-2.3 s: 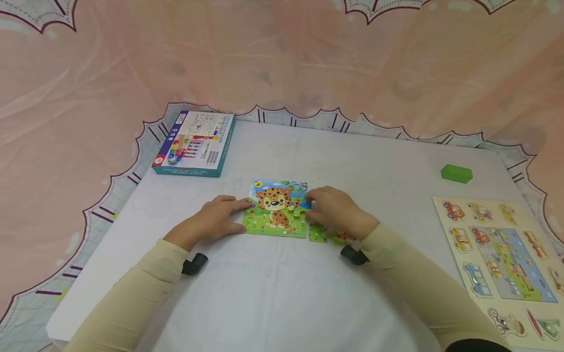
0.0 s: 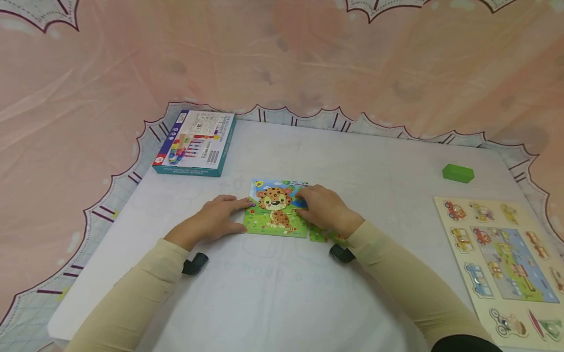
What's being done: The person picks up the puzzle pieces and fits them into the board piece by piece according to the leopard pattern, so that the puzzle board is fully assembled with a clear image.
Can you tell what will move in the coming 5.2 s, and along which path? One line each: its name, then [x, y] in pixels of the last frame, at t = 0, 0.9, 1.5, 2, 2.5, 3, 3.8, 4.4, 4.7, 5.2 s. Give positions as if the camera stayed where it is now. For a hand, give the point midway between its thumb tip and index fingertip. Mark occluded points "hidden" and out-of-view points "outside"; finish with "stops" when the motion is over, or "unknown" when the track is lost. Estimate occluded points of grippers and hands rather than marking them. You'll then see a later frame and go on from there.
green grass puzzle piece: [318, 233] [318, 233] [318, 233] [318, 233] [317, 230] [315, 228] [316, 224] [311, 218] [302, 219] [285, 220]
right hand: [290, 205] [290, 206] [294, 205] [308, 218] [312, 225] [311, 226] [312, 221] [309, 216] [299, 217] [281, 218]

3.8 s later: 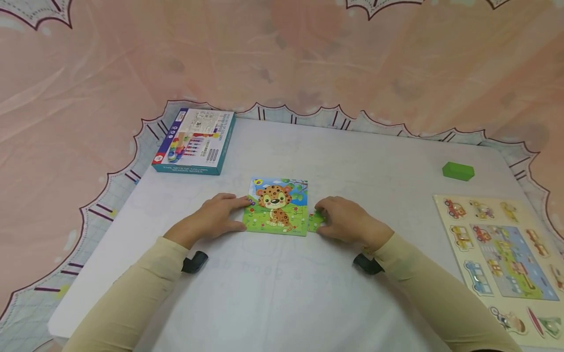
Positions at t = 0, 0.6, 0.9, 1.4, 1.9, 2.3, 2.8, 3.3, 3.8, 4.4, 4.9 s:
green grass puzzle piece: [316, 222] [311, 217] [301, 218] [284, 218] [275, 218] [268, 217] [264, 216] [258, 216] stops
right hand: [311, 219] [308, 215] [299, 215] [281, 216] [272, 215] [266, 214] [261, 213] [257, 214] [253, 215] [253, 217] [255, 220]

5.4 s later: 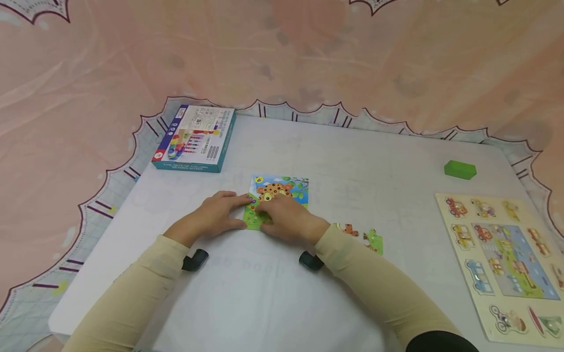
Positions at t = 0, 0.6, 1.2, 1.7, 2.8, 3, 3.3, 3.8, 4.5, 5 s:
puzzle piece with leopard body: [349, 230] [349, 230] hidden hidden [340, 230] [338, 226] [336, 222] [334, 217] [329, 214] [315, 216]
right hand: [253, 219] [257, 215] [291, 215] [318, 218] [337, 224] [335, 223] [333, 222] [332, 220] [327, 215] [314, 217]

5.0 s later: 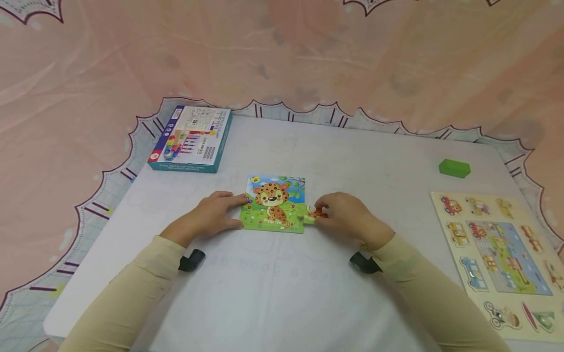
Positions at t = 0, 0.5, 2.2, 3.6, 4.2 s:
puzzle piece with leopard body: [312, 215] [301, 216] [280, 216] [274, 215] [273, 216]
right hand: [311, 216] [298, 219] [277, 222] [271, 219] [271, 218]

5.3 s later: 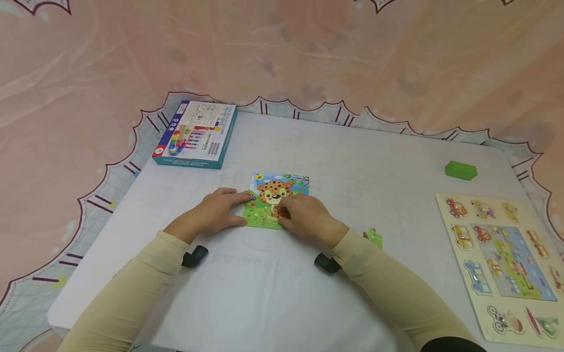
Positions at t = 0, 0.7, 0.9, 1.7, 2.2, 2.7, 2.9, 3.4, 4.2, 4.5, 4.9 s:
green puzzle piece with leopard tail: [374, 238] [374, 238] [374, 238] [374, 238] [374, 238] [373, 234] [374, 236] [372, 232] [355, 226] [343, 221] [331, 217]
right hand: [274, 217] [278, 214] [281, 211] [323, 212] [342, 221] [357, 231] [362, 234] [361, 233] [344, 229] [332, 225] [321, 220]

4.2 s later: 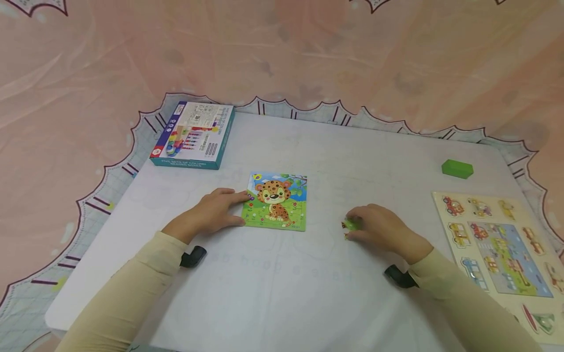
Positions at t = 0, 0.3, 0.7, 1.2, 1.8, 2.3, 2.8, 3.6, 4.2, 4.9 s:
green puzzle piece with leopard tail: [352, 224] [340, 220] [328, 215] [323, 211] [308, 210] [298, 212] [295, 212] [295, 214] stops
right hand: [342, 228] [330, 224] [319, 219] [313, 214] [299, 213] [289, 214] [283, 214] [285, 215] [286, 217] [292, 216]

